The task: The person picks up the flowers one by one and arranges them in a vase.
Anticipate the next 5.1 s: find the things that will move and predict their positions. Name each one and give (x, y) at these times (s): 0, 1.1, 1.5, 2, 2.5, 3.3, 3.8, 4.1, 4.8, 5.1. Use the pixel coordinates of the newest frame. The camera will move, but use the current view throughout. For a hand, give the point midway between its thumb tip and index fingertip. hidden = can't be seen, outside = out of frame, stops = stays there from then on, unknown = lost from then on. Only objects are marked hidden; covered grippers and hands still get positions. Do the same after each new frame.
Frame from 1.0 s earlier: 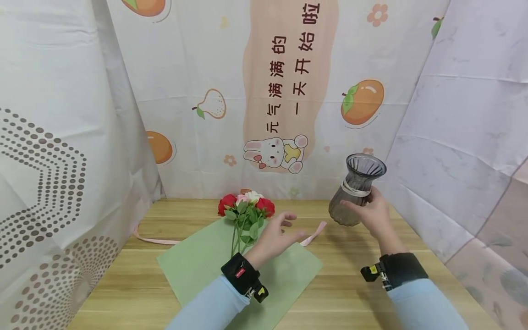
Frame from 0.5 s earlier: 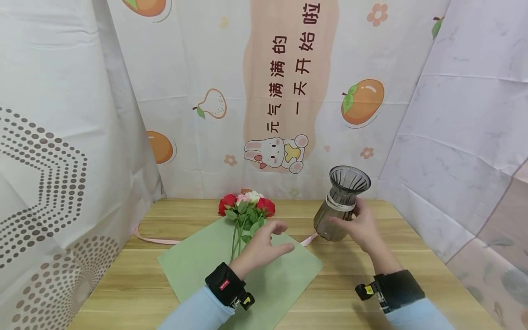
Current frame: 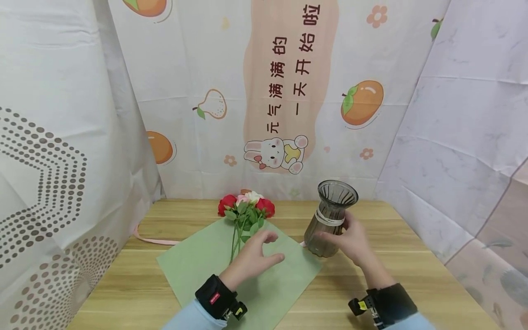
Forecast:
smoky glass vase: (329, 219) (325, 232) stops
pink rose: (238, 226) (238, 226) (238, 226) (238, 226) (238, 226) (238, 226) (238, 226) (238, 226) (249, 226) (252, 226)
left hand: (286, 248) (284, 256) (280, 249) (265, 230) (251, 220) (240, 225) (242, 231) stops

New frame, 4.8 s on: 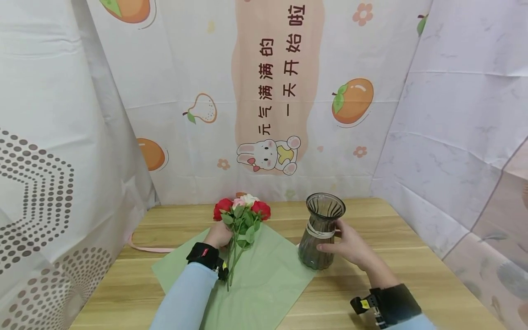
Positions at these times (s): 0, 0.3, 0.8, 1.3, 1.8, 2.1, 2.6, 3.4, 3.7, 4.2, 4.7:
pink rose: (235, 230) (236, 230) (236, 230) (239, 228) (240, 220) (238, 216) (232, 214) (234, 192) (236, 178) (245, 162) (256, 158)
left hand: (235, 236) (235, 236) (240, 230) (242, 222) (242, 217) (241, 214) (234, 212) (236, 190) (239, 177) (248, 162) (261, 157)

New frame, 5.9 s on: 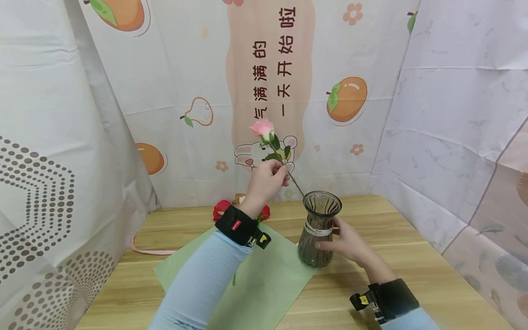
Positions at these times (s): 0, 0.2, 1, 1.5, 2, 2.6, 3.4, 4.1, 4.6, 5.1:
pink rose: (285, 169) (294, 174) (312, 192) (317, 204) (323, 207) stops
left hand: (293, 169) (299, 173) (318, 193) (319, 207) (321, 208) (303, 187) (260, 188) (243, 203) (238, 213) (239, 225)

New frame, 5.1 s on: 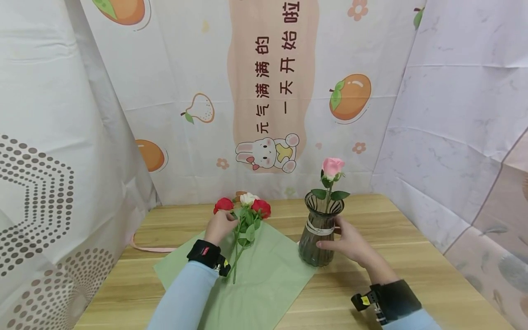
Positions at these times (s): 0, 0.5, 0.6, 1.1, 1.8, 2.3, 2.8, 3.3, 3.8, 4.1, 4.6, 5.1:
red rose: (228, 213) (228, 213) (228, 213) (231, 223) (231, 223) (231, 225) (230, 230) (231, 233) (235, 234) (234, 231) (237, 223) (236, 210)
left hand: (240, 224) (240, 229) (239, 231) (237, 232) (238, 230) (236, 233) (232, 228) (230, 225) (232, 216) (233, 214) (231, 205) (228, 197)

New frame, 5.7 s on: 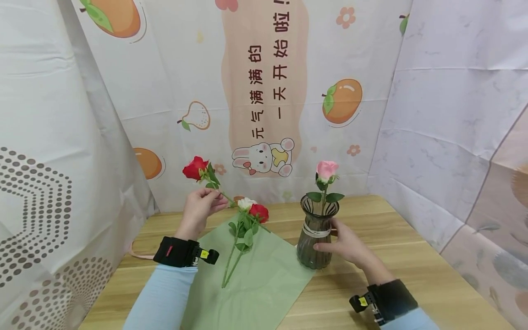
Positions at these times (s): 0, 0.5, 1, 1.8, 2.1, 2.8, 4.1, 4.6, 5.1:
red rose: (225, 195) (222, 185) (227, 180) (230, 172) (237, 170) (255, 172) (277, 176) (287, 181) (295, 185)
left hand: (223, 192) (221, 182) (224, 176) (228, 168) (233, 166) (252, 165) (279, 171) (289, 175) (298, 180)

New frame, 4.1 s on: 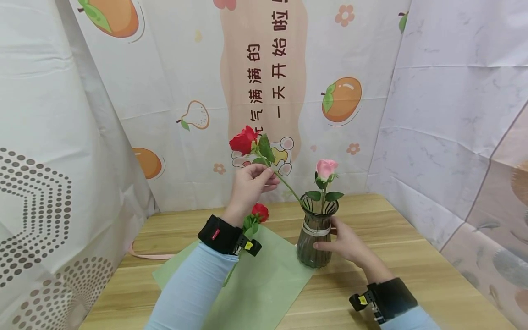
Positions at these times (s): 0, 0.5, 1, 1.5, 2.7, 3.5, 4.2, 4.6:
red rose: (276, 175) (286, 180) (294, 184) (304, 194) (311, 205) stops
left hand: (278, 170) (288, 174) (297, 179) (307, 190) (316, 204) (285, 179) (252, 190) (246, 200)

